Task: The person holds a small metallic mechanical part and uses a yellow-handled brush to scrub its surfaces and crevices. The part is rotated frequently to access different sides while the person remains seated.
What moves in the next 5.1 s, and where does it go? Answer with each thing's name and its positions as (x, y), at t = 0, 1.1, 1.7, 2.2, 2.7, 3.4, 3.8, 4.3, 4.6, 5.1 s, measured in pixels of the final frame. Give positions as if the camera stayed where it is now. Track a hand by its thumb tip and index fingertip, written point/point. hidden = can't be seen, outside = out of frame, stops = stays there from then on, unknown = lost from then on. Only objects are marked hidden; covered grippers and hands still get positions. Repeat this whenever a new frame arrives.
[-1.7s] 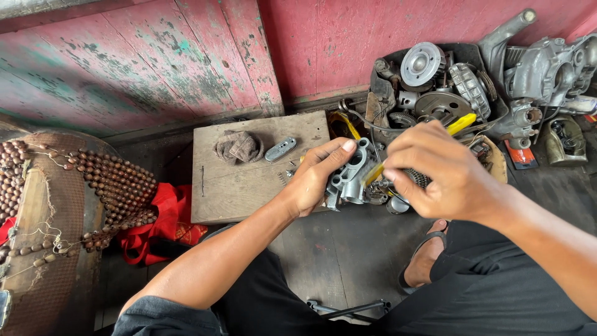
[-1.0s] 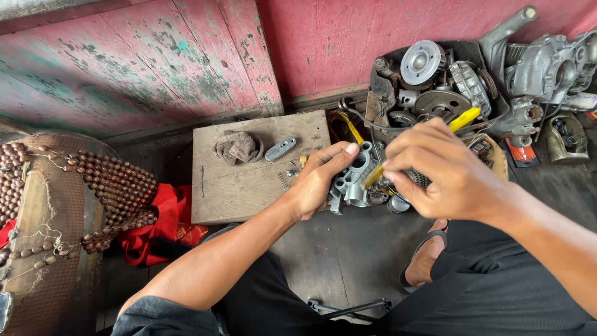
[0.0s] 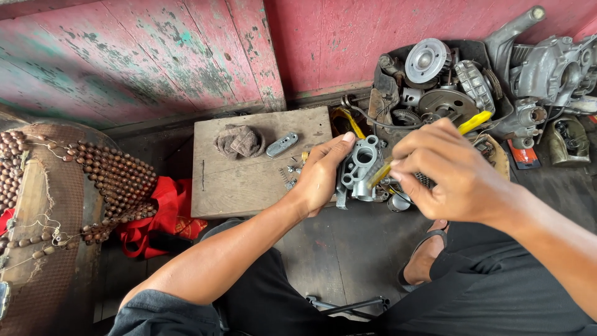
silver metal carburetor body: (359, 170) (356, 176) (358, 185) (357, 155) (357, 170) (354, 174) (353, 172) stops
yellow-handled brush: (430, 148) (438, 153) (442, 166) (438, 127) (437, 143) (433, 151) (438, 143) (427, 152) (428, 147) (430, 140)
left hand: (352, 134)/(368, 152) (352, 136)/(372, 153) (352, 139)/(384, 158) (372, 164)/(361, 122) (355, 141)/(370, 140) (350, 139)/(370, 152) (344, 136)/(368, 148) (342, 133)/(366, 147) stops
right hand: (392, 169)/(408, 174) (396, 177)/(408, 186) (397, 188)/(416, 203) (408, 148)/(410, 159) (399, 173)/(400, 176) (398, 173)/(401, 180) (396, 166)/(408, 173) (389, 176)/(399, 182) (388, 171)/(403, 178) (391, 163)/(404, 169)

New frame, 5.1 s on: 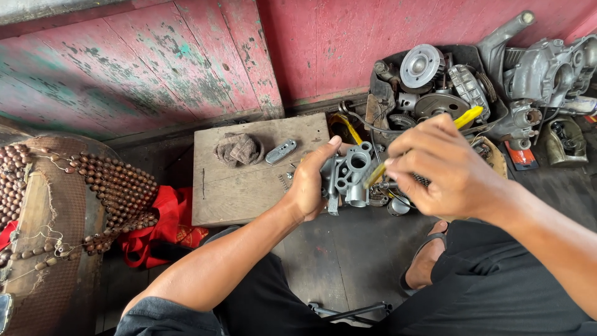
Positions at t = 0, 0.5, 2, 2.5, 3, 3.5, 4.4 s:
yellow-handled brush: (424, 146) (428, 143) (421, 154) (421, 155) (432, 145) (424, 164) (428, 164)
right hand: (386, 168)/(399, 174) (390, 162)/(404, 170) (383, 178)/(394, 182) (385, 178)/(397, 183) (396, 159)/(405, 164) (387, 186)/(398, 187) (389, 180)/(402, 182)

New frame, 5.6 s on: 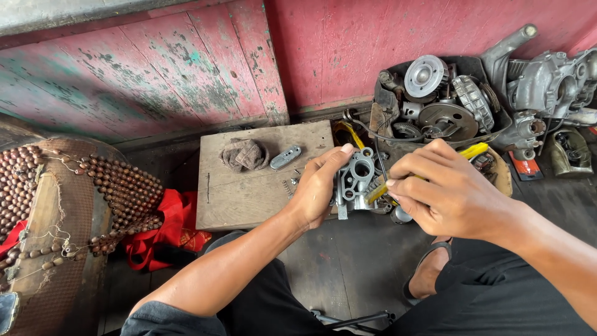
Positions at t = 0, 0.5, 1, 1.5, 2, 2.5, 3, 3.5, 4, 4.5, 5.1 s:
yellow-handled brush: (426, 172) (432, 161) (429, 166) (429, 173) (434, 173) (427, 182) (429, 175) (423, 186) (433, 169) (431, 177) (437, 167)
left hand: (351, 146)/(360, 163) (347, 145)/(360, 159) (344, 142)/(361, 160) (340, 140)/(364, 156) (340, 140)/(361, 152) (341, 141)/(361, 159) (341, 142)/(360, 158) (341, 142)/(361, 161) stops
right hand: (393, 188)/(399, 194) (395, 173)/(408, 181) (391, 181)/(405, 186) (390, 188)/(403, 191) (392, 181)/(403, 185) (386, 192)/(399, 195) (388, 184)/(399, 188) (383, 197)/(395, 200) (393, 175)/(400, 180) (388, 185)/(399, 191) (398, 171)/(401, 175)

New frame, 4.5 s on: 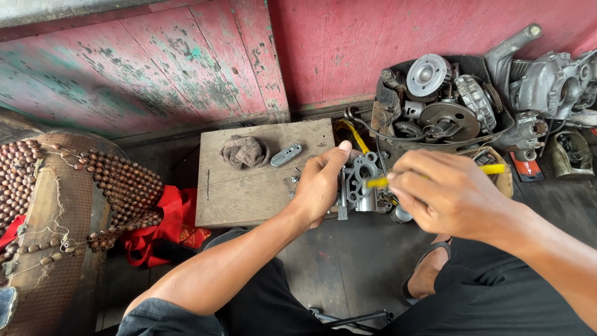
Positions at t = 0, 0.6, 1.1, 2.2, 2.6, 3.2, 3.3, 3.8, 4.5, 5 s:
silver metal carburetor body: (358, 183) (359, 182) (361, 180) (363, 163) (364, 165) (363, 174) stops
yellow-handled brush: (435, 176) (441, 166) (436, 177) (444, 161) (438, 167) (441, 165) (432, 174) (438, 165) (435, 168) (432, 176)
left hand: (346, 142)/(364, 159) (348, 142)/(365, 161) (350, 141)/(366, 153) (354, 142)/(360, 158) (347, 135)/(359, 151) (349, 135)/(367, 164) (353, 139)/(376, 155) (349, 138)/(362, 165) stops
right hand: (391, 184)/(402, 190) (401, 170)/(404, 174) (396, 185)/(400, 187) (409, 168)/(413, 165) (399, 178)/(406, 177) (399, 173)/(406, 174) (392, 184)/(397, 185) (395, 171)/(401, 171) (393, 173)/(400, 176) (388, 184)/(401, 185)

